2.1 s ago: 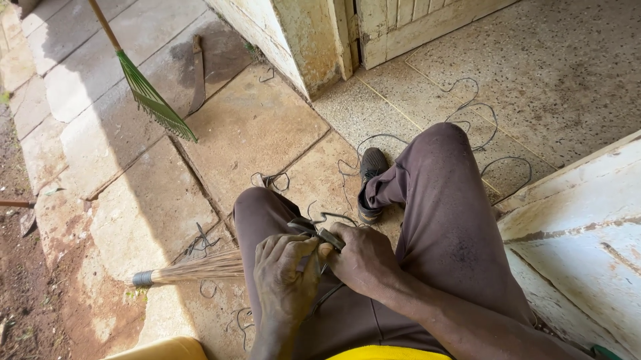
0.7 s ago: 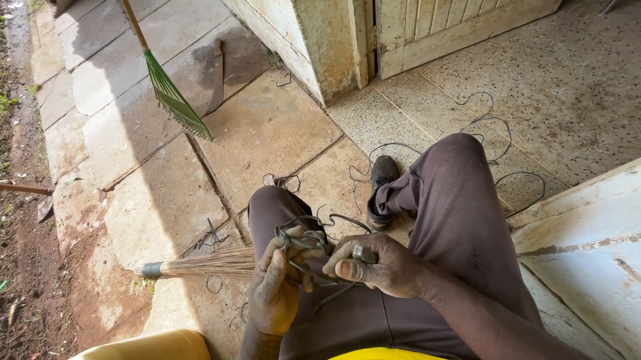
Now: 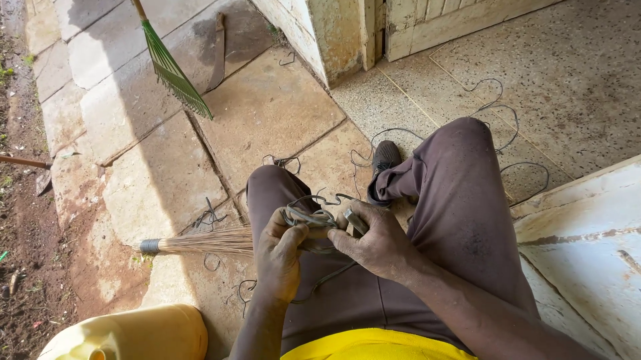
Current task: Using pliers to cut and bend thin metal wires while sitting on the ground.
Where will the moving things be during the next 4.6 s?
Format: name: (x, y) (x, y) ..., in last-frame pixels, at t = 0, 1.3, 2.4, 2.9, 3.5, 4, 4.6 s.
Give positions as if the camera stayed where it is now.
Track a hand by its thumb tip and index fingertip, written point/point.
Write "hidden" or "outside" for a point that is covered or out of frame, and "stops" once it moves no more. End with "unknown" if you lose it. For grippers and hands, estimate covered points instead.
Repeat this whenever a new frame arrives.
red-handled pliers: (357, 226) (384, 216) (371, 212) (374, 209) (385, 223) stops
tangled thick gray wire: (312, 217) (339, 222) (342, 223) (338, 232) (341, 240) (350, 235) (338, 231)
left hand: (302, 229)/(305, 220) (314, 219)/(306, 193) (324, 225)/(329, 213) (317, 230)/(329, 205) (320, 244)/(321, 253) (315, 268)/(350, 248) (308, 219)/(323, 217)
right hand: (334, 237)/(344, 235) (359, 206)/(359, 195) (345, 212)/(341, 204) (347, 212)/(351, 215) (359, 216)/(360, 213) (369, 207)/(365, 203) (364, 209)/(361, 207)

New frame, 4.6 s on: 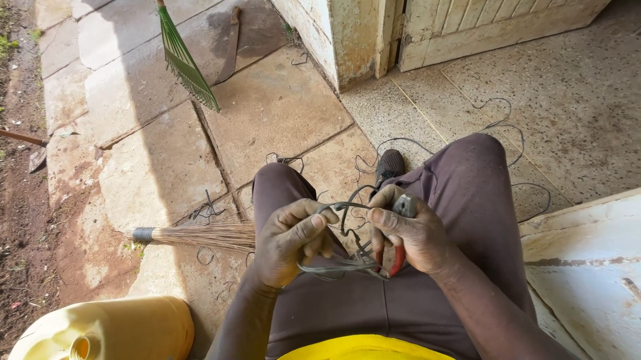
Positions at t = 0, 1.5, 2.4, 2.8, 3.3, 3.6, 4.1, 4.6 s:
red-handled pliers: (398, 232) (402, 226) (402, 225) (394, 220) (397, 232) (388, 233) (387, 231) (407, 216)
tangled thick gray wire: (347, 232) (346, 221) (353, 217) (361, 226) (358, 205) (347, 218) (348, 215) (351, 208)
left hand: (318, 218)/(332, 217) (315, 225)/(307, 159) (313, 202)/(312, 200) (348, 213)/(352, 205) (359, 212)/(349, 203) (341, 195)/(337, 200) (329, 192)/(343, 209) (264, 198)/(281, 197)
right hand: (374, 212)/(370, 211) (386, 191)/(382, 196) (377, 205)/(368, 207) (368, 216)/(365, 218) (382, 194)/(377, 198) (372, 201)/(362, 200) (367, 194)/(367, 202) (403, 174)/(395, 173)

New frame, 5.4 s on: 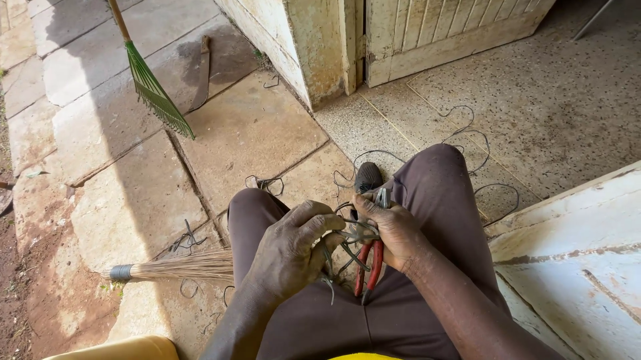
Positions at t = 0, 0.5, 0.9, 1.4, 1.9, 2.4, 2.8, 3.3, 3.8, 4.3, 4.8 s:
red-handled pliers: (375, 242) (370, 254) (376, 245) (375, 246) (376, 227) (403, 203) (424, 190) (383, 208) (367, 239) (374, 232) (453, 194)
tangled thick gray wire: (349, 240) (337, 231) (348, 215) (343, 217) (330, 217) (351, 232) (336, 232) (306, 217) (309, 238) (331, 196) (434, 144)
left hand: (345, 233)/(345, 225) (329, 204)/(328, 179) (328, 211)/(342, 205) (339, 231)/(331, 224) (307, 211)/(315, 207) (308, 278)/(322, 291) (233, 327)/(254, 325) (78, 221)/(48, 255) (183, 197)/(179, 214) (336, 263)/(320, 244) (193, 308)/(173, 289)
right hand: (358, 200)/(359, 207) (343, 228)/(329, 232) (370, 199)/(357, 203) (371, 210)/(379, 221) (347, 220)/(350, 219) (373, 191)/(380, 191) (393, 184)/(401, 182) (353, 208)/(358, 201) (343, 226)/(331, 221) (367, 194)/(359, 195) (474, 156)/(471, 152)

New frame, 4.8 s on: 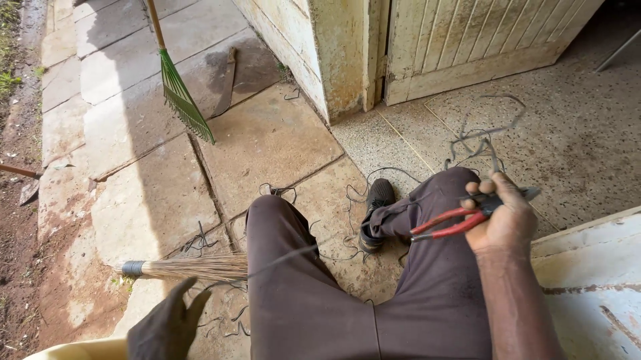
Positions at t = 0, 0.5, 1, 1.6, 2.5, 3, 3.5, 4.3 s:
red-handled pliers: (476, 212) (446, 226) (368, 260) (342, 296) (347, 194) hidden hidden (378, 215)
tangled thick gray wire: (461, 160) (394, 203) (343, 217) (257, 254) (219, 245) (232, 266) (241, 283) (245, 228)
long thin dark wire: (355, 196) (355, 196) (355, 196) (355, 196) (355, 196) (355, 196) (359, 179) (337, 195)
left hand: (206, 299)/(189, 279) (224, 299)/(218, 306) (273, 251)/(233, 196) (166, 233)/(172, 200) (215, 267)/(222, 248) unknown
right hand: (501, 176)/(498, 171) (448, 194)/(444, 169) (347, 260)/(328, 239) (326, 294)/(312, 263) (346, 197)/(349, 209) (349, 245)/(349, 227) (332, 255)/(339, 256) (346, 193)/(344, 199)

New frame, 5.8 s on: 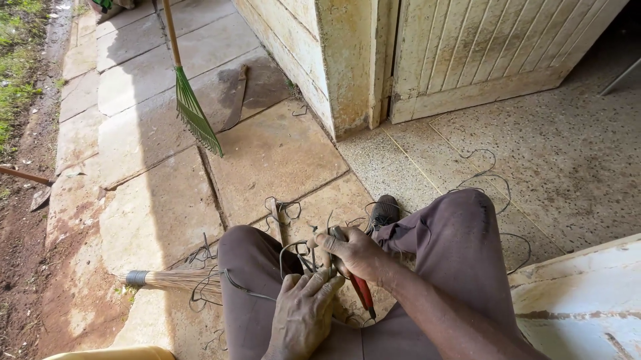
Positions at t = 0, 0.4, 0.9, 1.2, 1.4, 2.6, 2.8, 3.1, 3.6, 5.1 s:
red-handled pliers: (353, 270) (352, 266) (339, 260) (346, 265) (348, 253) (352, 266) (349, 288) (347, 287) (339, 251) (349, 299)
tangled thick gray wire: (290, 268) (297, 261) (298, 276) (288, 265) (279, 260) (312, 255) (314, 257) (313, 274) (309, 268) (320, 274)
long thin dark wire: (346, 228) (341, 223) (346, 222) (344, 209) (346, 208) (354, 219) (345, 228) (347, 226) (368, 216) (315, 239)
left hand: (334, 292)/(340, 275) (296, 252)/(290, 235) (305, 252)/(297, 264) (311, 256)/(308, 280) (304, 261)/(307, 286) (320, 256)/(311, 250) (314, 255)/(306, 246) (322, 279)/(306, 260) (307, 269)/(305, 301) (308, 274)/(313, 270)
right hand: (321, 239)/(313, 251) (323, 260)/(319, 269) (318, 268)/(328, 277) (307, 257)/(327, 264) (313, 239)/(328, 241) (322, 249)/(333, 240) (322, 256)/(318, 268) (327, 248)/(322, 273) (310, 260)/(321, 263) (319, 287)/(323, 291)

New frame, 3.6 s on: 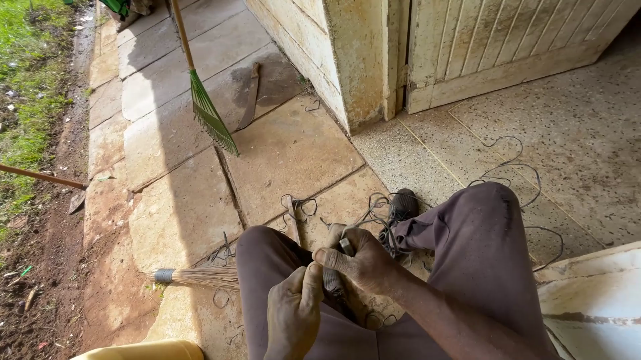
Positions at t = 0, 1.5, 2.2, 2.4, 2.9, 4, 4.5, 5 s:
red-handled pliers: (349, 250) (360, 299) (321, 304) (346, 264) (367, 271) (553, 312) (536, 279) (517, 265)
tangled thick gray wire: (319, 268) (329, 275) (298, 271) (305, 260) (324, 264) (329, 262) (333, 261) (337, 271)
long thin dark wire: (375, 215) (338, 239) (329, 241) (321, 228) (334, 230) (348, 235) (356, 234) (353, 241)
left hand: (316, 269)/(315, 301) (315, 277)/(320, 272) (280, 261)/(291, 259) (293, 264)/(297, 249) (316, 261)/(322, 250) (322, 239)/(326, 244) stops
right hand: (319, 260)/(330, 263) (329, 288)/(333, 291) (307, 307)/(302, 295) (325, 265)/(325, 264) (339, 281)/(336, 281) (514, 250)/(492, 252) (572, 266)/(559, 259) (544, 261)/(534, 258)

